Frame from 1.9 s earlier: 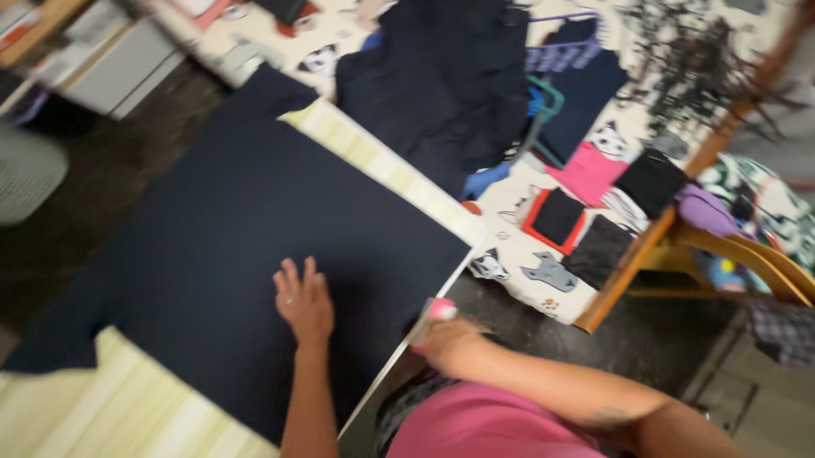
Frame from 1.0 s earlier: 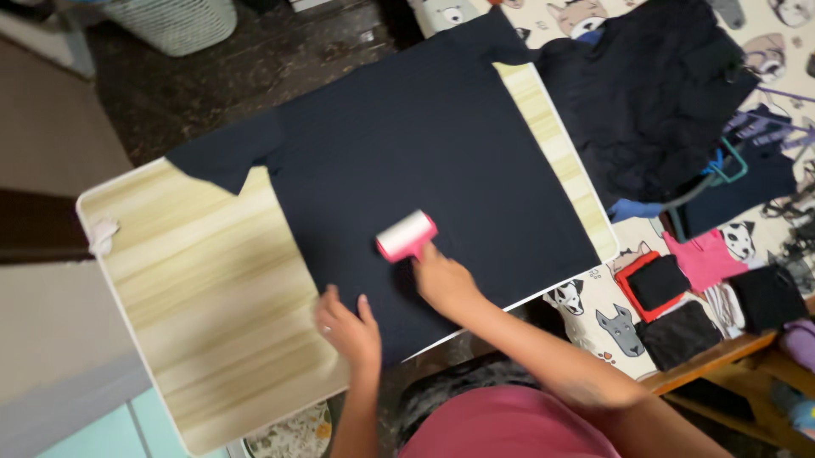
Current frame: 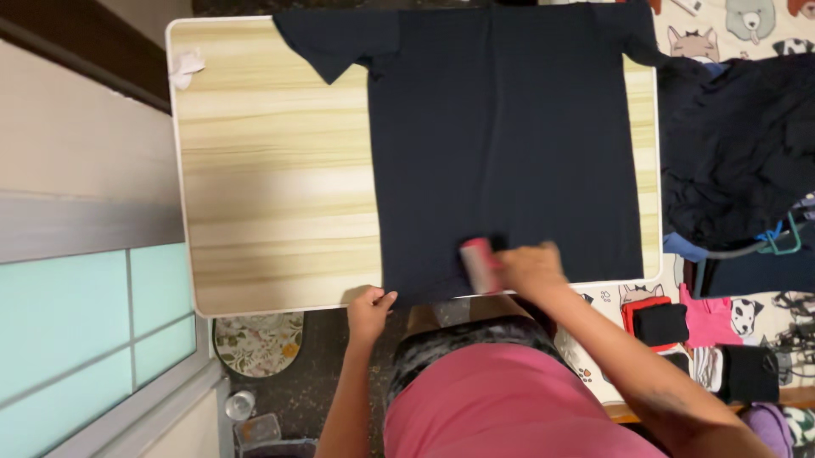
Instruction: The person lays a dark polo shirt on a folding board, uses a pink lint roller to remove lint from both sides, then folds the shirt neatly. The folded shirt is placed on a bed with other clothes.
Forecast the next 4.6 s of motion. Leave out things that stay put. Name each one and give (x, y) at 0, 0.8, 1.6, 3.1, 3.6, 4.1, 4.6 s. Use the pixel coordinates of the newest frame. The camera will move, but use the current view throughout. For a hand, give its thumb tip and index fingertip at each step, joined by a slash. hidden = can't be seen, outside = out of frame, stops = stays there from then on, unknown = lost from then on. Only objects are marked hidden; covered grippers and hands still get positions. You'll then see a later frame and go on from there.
pink lint roller: (481, 266) (422, 265) (414, 228) (525, 265) (542, 163) (569, 139) (700, 168)
left hand: (393, 295)/(386, 300) (390, 308)/(378, 308) (428, 305)/(425, 274) (478, 295)/(486, 259) (494, 291)/(501, 255) (518, 276)/(532, 248) (594, 261)/(621, 241)
right hand: (490, 282)/(497, 267) (433, 272)/(446, 264) (419, 251)/(434, 246) (528, 285)/(540, 281) (545, 188)/(554, 193) (573, 160)/(579, 159) (671, 198)/(687, 193)

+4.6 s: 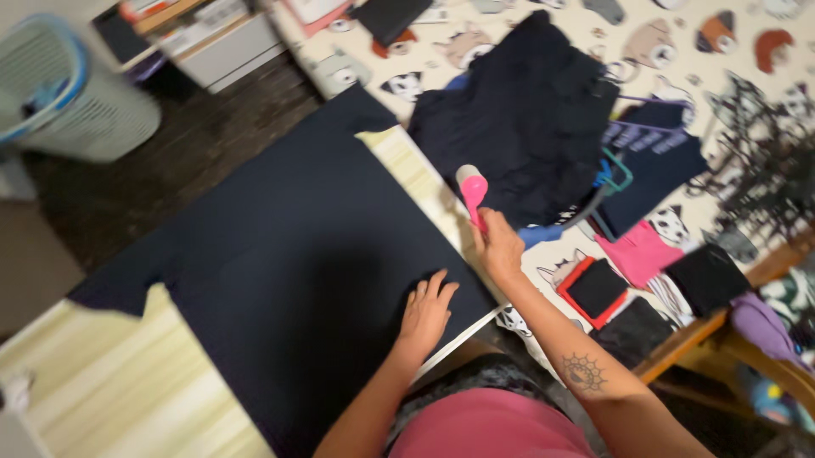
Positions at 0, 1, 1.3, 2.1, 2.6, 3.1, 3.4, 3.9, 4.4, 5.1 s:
dark navy polo shirt: (306, 261) (296, 225) (223, 241) (129, 80) (318, 254) (331, 242) (316, 242) (321, 245) (318, 245) (307, 244)
pink lint roller: (472, 188) (508, 201) (508, 201) (508, 201) (508, 201) (508, 201) (490, 187) (524, 173) (397, 209) (370, 138)
left hand: (446, 315)/(455, 285) (435, 229)/(446, 219) outside outside outside (307, 447)/(308, 440) (305, 418)/(298, 425) (309, 410)/(278, 412) (291, 387)/(253, 390) (228, 324)/(209, 326)
right hand: (469, 224)/(478, 213) (408, 341)/(399, 298) (428, 264)/(416, 246) outside (500, 303)/(487, 288) (499, 325)/(496, 310) (492, 217)/(507, 217) (516, 191)/(533, 196) (412, 238)/(425, 229) (380, 165)/(404, 149)

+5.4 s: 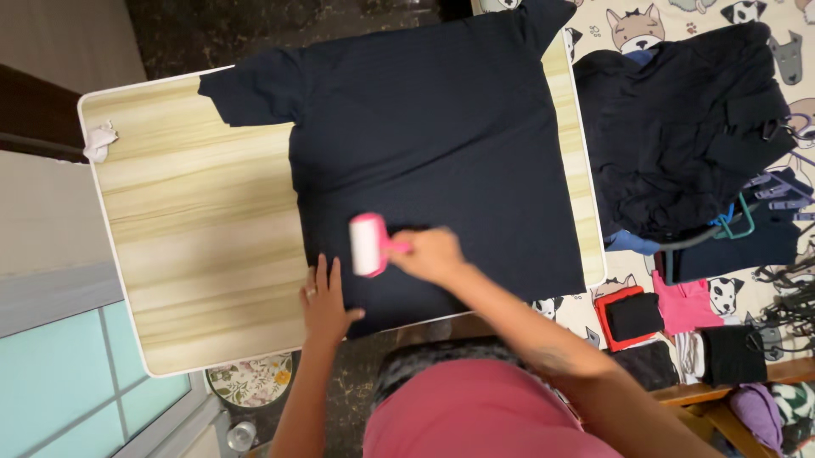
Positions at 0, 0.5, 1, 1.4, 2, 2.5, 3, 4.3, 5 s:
dark navy polo shirt: (427, 165) (427, 165) (427, 165) (427, 165) (427, 165) (427, 165) (423, 165) (595, 228) (701, 84)
pink lint roller: (372, 244) (561, 228) (357, 314) (592, 264) (596, 251) (597, 213) (643, 174) stops
left hand: (361, 313)/(334, 258) (346, 334)/(319, 274) (345, 333)/(320, 277) (352, 323)/(322, 269) (400, 297)/(384, 244) (443, 284)/(426, 224) (342, 282)/(303, 289) (357, 172)/(347, 157) outside
right hand: (386, 251)/(395, 243) (567, 224)/(587, 220) (374, 313)/(387, 297) (596, 260)/(616, 255) (591, 252)/(607, 244) (601, 216)/(612, 210) (566, 207)/(579, 200) outside outside

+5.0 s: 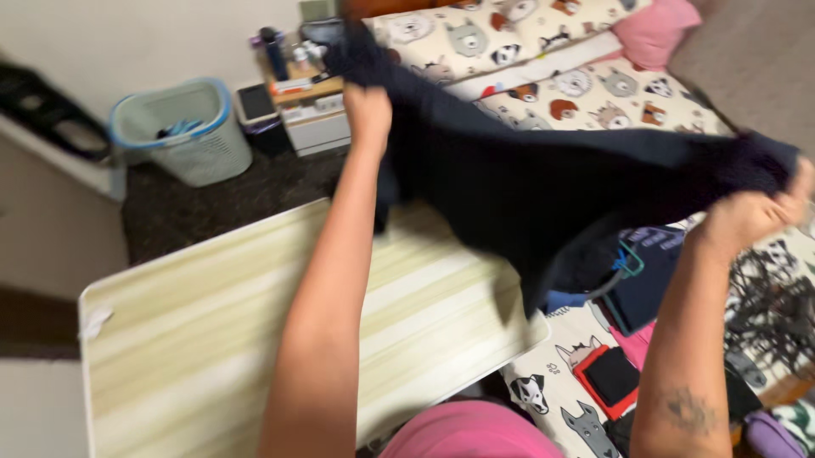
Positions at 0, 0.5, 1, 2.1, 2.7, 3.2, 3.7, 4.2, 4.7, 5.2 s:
dark navy polo shirt: (535, 184) (482, 183) (392, 325) (373, 323) (367, 317) (378, 327) (324, 265) (297, 249) (343, 286) (346, 296)
left hand: (374, 87)/(370, 68) (317, 143)/(301, 123) (171, 226)/(108, 223) (376, 441)/(340, 403) (238, 357)/(208, 364) (234, 357)/(219, 354) (44, 291)/(8, 297) (98, 414)/(59, 412) (238, 439)/outside (240, 433)/(235, 420)
right hand: (753, 168)/(771, 149) (806, 298)/(787, 284) (682, 158)/(683, 146) (464, 318)/(468, 308) (466, 233)/(485, 220) (478, 233)/(484, 227) (518, 118)/(533, 97) (544, 189)/(554, 168) (504, 294)/(505, 276) (508, 304)/(510, 287)

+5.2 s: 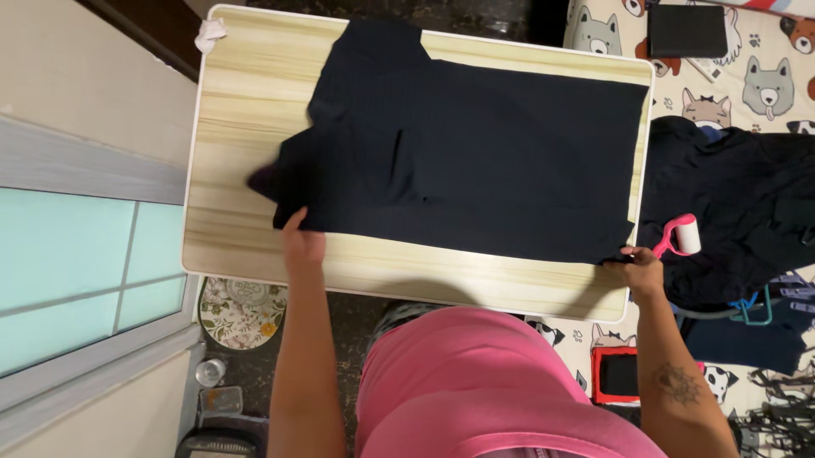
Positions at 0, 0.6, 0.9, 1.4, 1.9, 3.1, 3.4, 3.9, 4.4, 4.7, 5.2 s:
dark navy polo shirt: (458, 153) (450, 159) (458, 163) (462, 159) (462, 159) (462, 159) (462, 159) (456, 154) (443, 171) (447, 179) (457, 176)
pink lint roller: (680, 237) (680, 237) (680, 237) (742, 226) (710, 227) (598, 228) (724, 238) (670, 228) stops
left hand: (304, 211)/(303, 197) (293, 242)/(284, 236) (308, 243)/(280, 243) (519, 267)/(527, 247) (611, 280)/(629, 258) (519, 252)/(510, 217) (521, 257)/(517, 224) (381, 234)/(362, 248) (287, 217)/(279, 217) (272, 217)/(243, 212) (338, 161)/(325, 155)
right hand: (604, 262)/(618, 248) (623, 263)/(639, 258) (619, 260)/(645, 246) (669, 242)/(680, 244) (660, 249)/(675, 249) (602, 231)/(616, 235) (719, 250)/(727, 257) (593, 260)/(623, 261) (599, 261)/(617, 255) (539, 240)/(557, 219) (397, 175)/(405, 160)

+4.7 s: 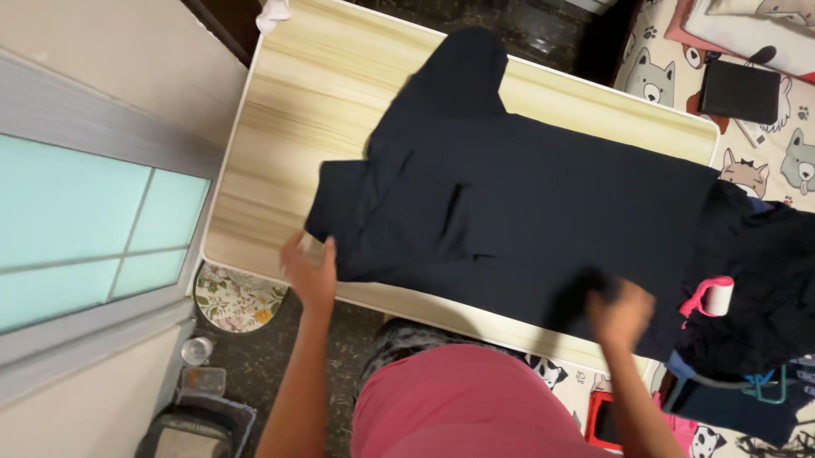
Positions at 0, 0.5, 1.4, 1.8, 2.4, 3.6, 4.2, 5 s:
dark navy polo shirt: (503, 216) (512, 213) (525, 226) (525, 226) (530, 234) (510, 247) stops
left hand: (329, 240)/(301, 232) (402, 187)/(389, 179) (377, 161)/(357, 150) (445, 88)/(419, 65) (456, 63)/(451, 45) (406, 277)/(400, 267) (394, 203)/(380, 197) (412, 217)/(403, 204)
right hand: (595, 296)/(619, 279) (458, 208)/(469, 193) (463, 226)/(478, 205) (628, 194)/(637, 170) (691, 203)/(702, 180) (445, 228)/(440, 221) (476, 237)/(488, 243) (463, 246)/(481, 228)

